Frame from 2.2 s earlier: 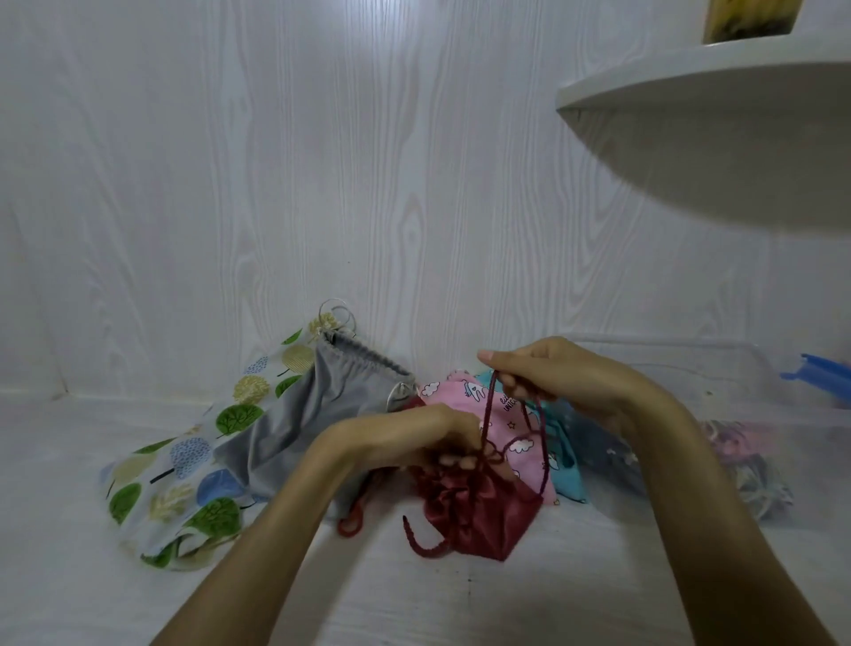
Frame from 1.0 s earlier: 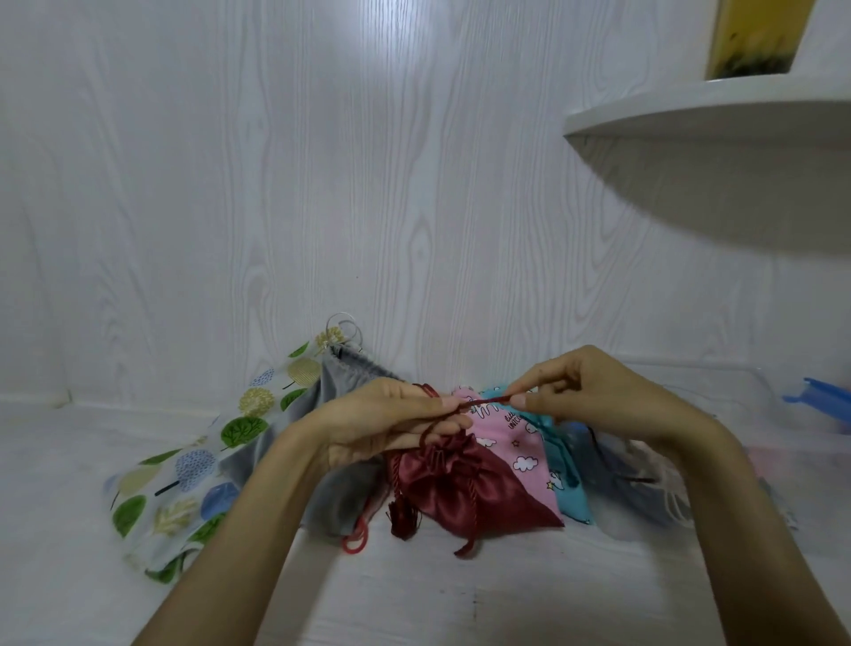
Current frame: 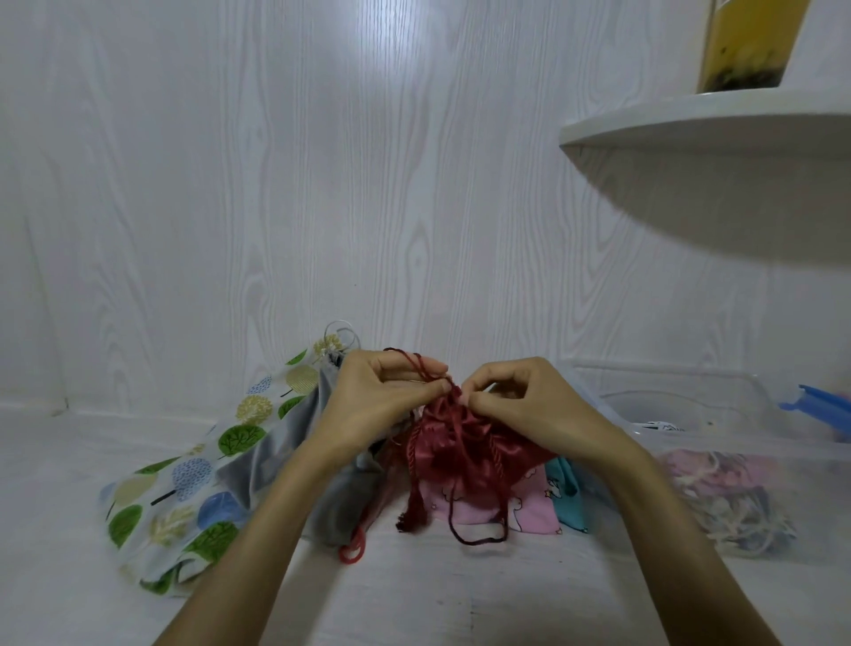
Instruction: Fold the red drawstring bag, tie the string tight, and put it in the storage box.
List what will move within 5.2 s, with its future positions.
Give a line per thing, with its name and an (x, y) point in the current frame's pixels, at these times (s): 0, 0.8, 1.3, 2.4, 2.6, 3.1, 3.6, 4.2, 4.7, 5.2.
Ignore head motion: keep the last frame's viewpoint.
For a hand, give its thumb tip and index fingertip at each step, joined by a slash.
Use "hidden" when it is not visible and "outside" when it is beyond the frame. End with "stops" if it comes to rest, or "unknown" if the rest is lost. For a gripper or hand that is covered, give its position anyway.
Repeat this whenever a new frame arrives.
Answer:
red satin drawstring bag: (465, 450) (472, 482) (459, 477) (451, 444) (447, 468) (513, 536) (541, 564) (521, 491) (519, 505) (482, 481)
left hand: (449, 389)/(448, 373) (464, 386)/(468, 373) (438, 382)/(441, 367) (390, 339)/(406, 341) (395, 357)/(413, 363) (490, 479)/(483, 505) (513, 502)/(495, 535) (484, 413)/(513, 431) (491, 439)/(519, 452) (443, 408)/(459, 429)
right hand: (458, 399)/(455, 408) (494, 372)/(499, 382) (496, 367)/(494, 338) (467, 405)/(462, 407) (457, 432)/(457, 436) (484, 415)/(529, 447) (451, 384)/(438, 367) (468, 379)/(495, 445) (485, 367)/(480, 382) (614, 313)/(656, 368)

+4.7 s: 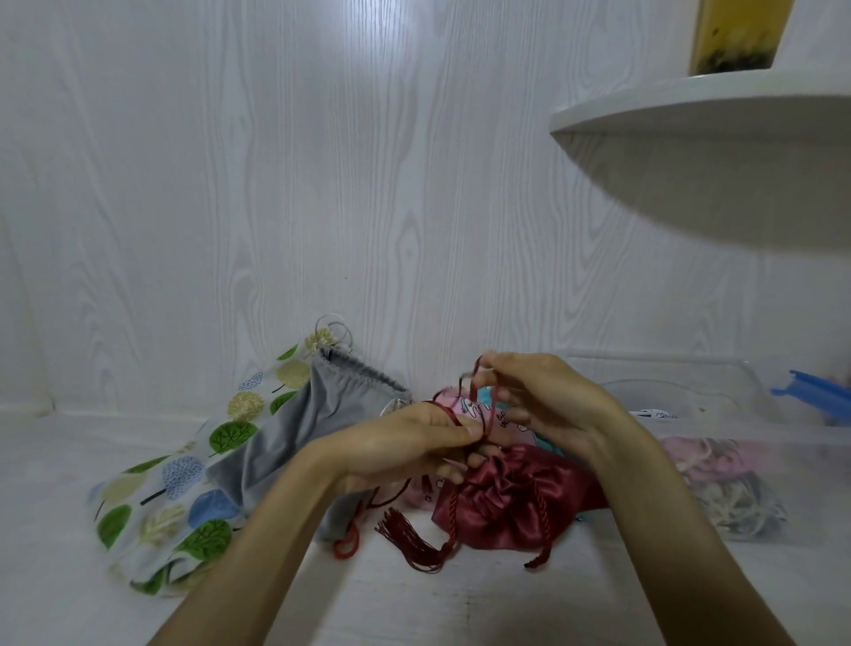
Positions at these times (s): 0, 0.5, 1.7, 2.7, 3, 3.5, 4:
red satin drawstring bag: (513, 495) (475, 473) (441, 461) (448, 451) (469, 434) (491, 491) (449, 486)
left hand: (484, 430)/(513, 443) (436, 400)/(453, 421) (437, 405)/(435, 392) (432, 368)/(432, 355) (403, 354)/(403, 352) (388, 379)/(383, 403) (440, 421)/(443, 414)
right hand: (478, 358)/(473, 374) (607, 301)/(649, 355) (438, 404)/(423, 401) (438, 371)/(430, 372) (479, 367)/(481, 373) (470, 378)/(464, 385) (462, 390)/(457, 340)

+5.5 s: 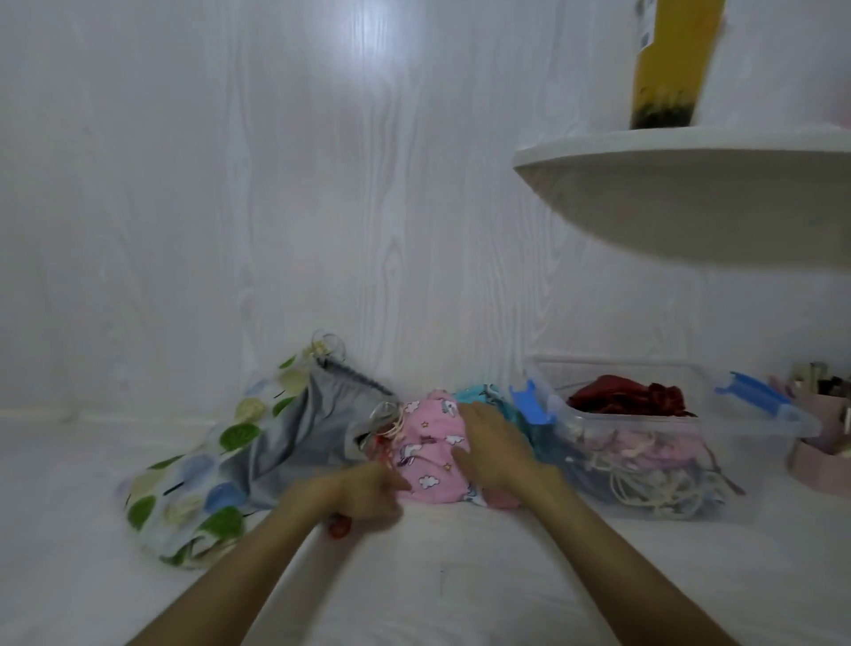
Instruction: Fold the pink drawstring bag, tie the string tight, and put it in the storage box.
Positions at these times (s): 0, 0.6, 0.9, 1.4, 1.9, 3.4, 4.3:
pink unicorn drawstring bag: (436, 453) (439, 496) (446, 494) (433, 451) (409, 377) (391, 535) (396, 530)
left hand: (399, 503)/(407, 481) (407, 454)/(418, 415) (399, 421)/(399, 414) (416, 380)/(416, 371) (385, 320)/(379, 318) (341, 601)/(328, 581) (356, 556)/(357, 536)
right hand: (453, 446)/(458, 410) (447, 479)/(446, 484) (460, 432)/(448, 428) (422, 392)/(421, 374) (452, 311)/(457, 289) (467, 572)/(474, 573) (435, 578)/(431, 546)

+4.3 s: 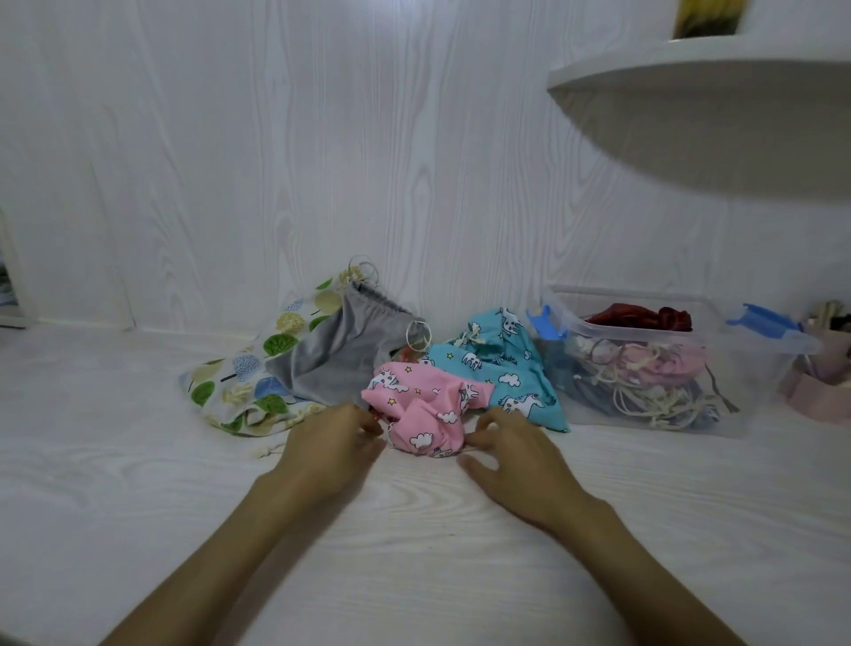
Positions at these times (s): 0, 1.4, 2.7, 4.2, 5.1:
pink unicorn drawstring bag: (423, 406) (433, 342) (432, 365) (432, 384) (430, 363)
left hand: (387, 432)/(387, 421) (409, 237)/(408, 271) (444, 278)/(449, 289) (461, 305)/(457, 332) (441, 302)/(446, 294)
right hand: (454, 450)/(451, 430) (472, 266)/(477, 284) (451, 273)/(443, 271) (478, 313)/(456, 290) (440, 298)/(425, 293)

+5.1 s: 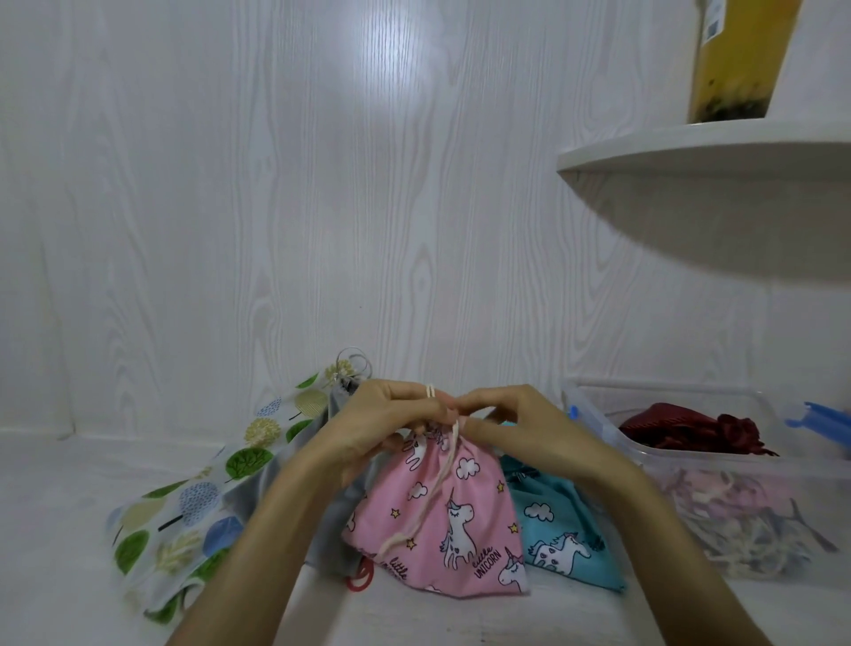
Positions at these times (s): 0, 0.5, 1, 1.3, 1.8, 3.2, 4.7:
pink unicorn drawstring bag: (441, 515) (441, 508) (445, 511) (447, 516) (446, 516) (441, 563) (443, 512)
left hand: (453, 423)/(459, 415) (450, 401)/(454, 385) (467, 400)/(468, 391) (466, 404)/(468, 401) (457, 404)/(462, 400) (482, 453)/(494, 492) (454, 414)/(455, 407)
right hand: (451, 420)/(433, 413) (448, 405)/(446, 411) (467, 405)/(462, 408) (483, 401)/(490, 415) (506, 367)/(542, 412) (506, 349)/(515, 382) (470, 400)/(455, 402)

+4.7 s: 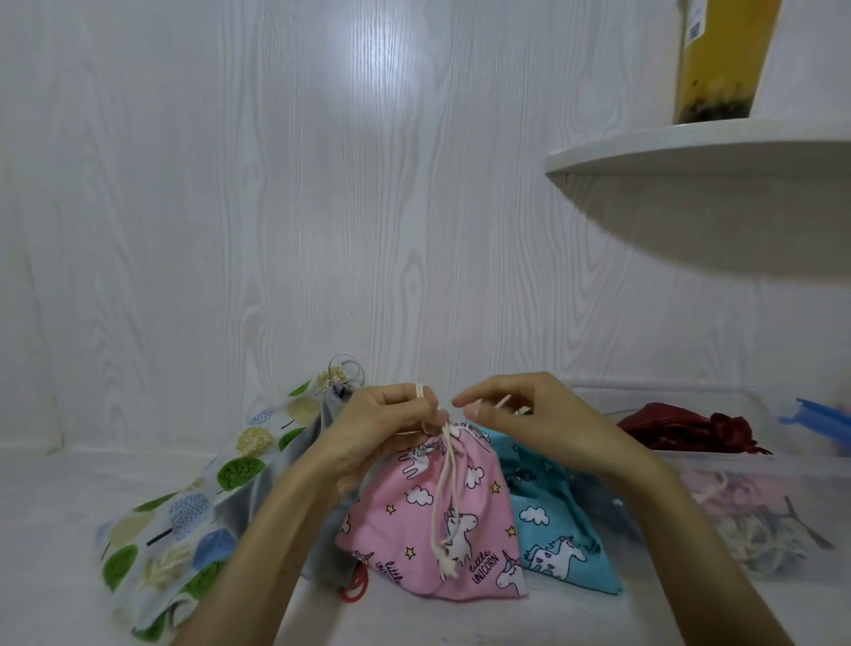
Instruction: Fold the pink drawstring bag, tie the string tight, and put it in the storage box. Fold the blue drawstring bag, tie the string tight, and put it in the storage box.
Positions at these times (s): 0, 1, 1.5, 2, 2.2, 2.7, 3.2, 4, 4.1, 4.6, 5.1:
pink unicorn drawstring bag: (436, 519) (439, 511) (444, 531) (457, 504) (452, 527) (585, 312) (656, 407) stops
blue unicorn drawstring bag: (548, 517) (548, 517) (548, 517) (548, 517) (548, 517) (548, 517) (548, 517) (484, 529) (486, 534) (477, 546) (488, 502)
left hand: (446, 419)/(447, 412) (446, 400)/(443, 388) (435, 422)/(435, 415) (426, 548)/(441, 475) (399, 499)/(375, 521) (567, 253)/(585, 258) (584, 392)/(588, 377) (419, 544)/(419, 551) (413, 503)/(401, 518) (422, 479)/(426, 459) (432, 420)/(435, 383)
right hand: (461, 405)/(446, 407) (441, 402)/(433, 404) (478, 431)/(484, 439) (470, 392)/(459, 415) (470, 460)/(469, 460) (632, 258)/(664, 241) (687, 380)/(682, 401) (479, 532)/(474, 533) (480, 511)/(476, 523) (467, 470)/(461, 454) (494, 374)/(488, 355)

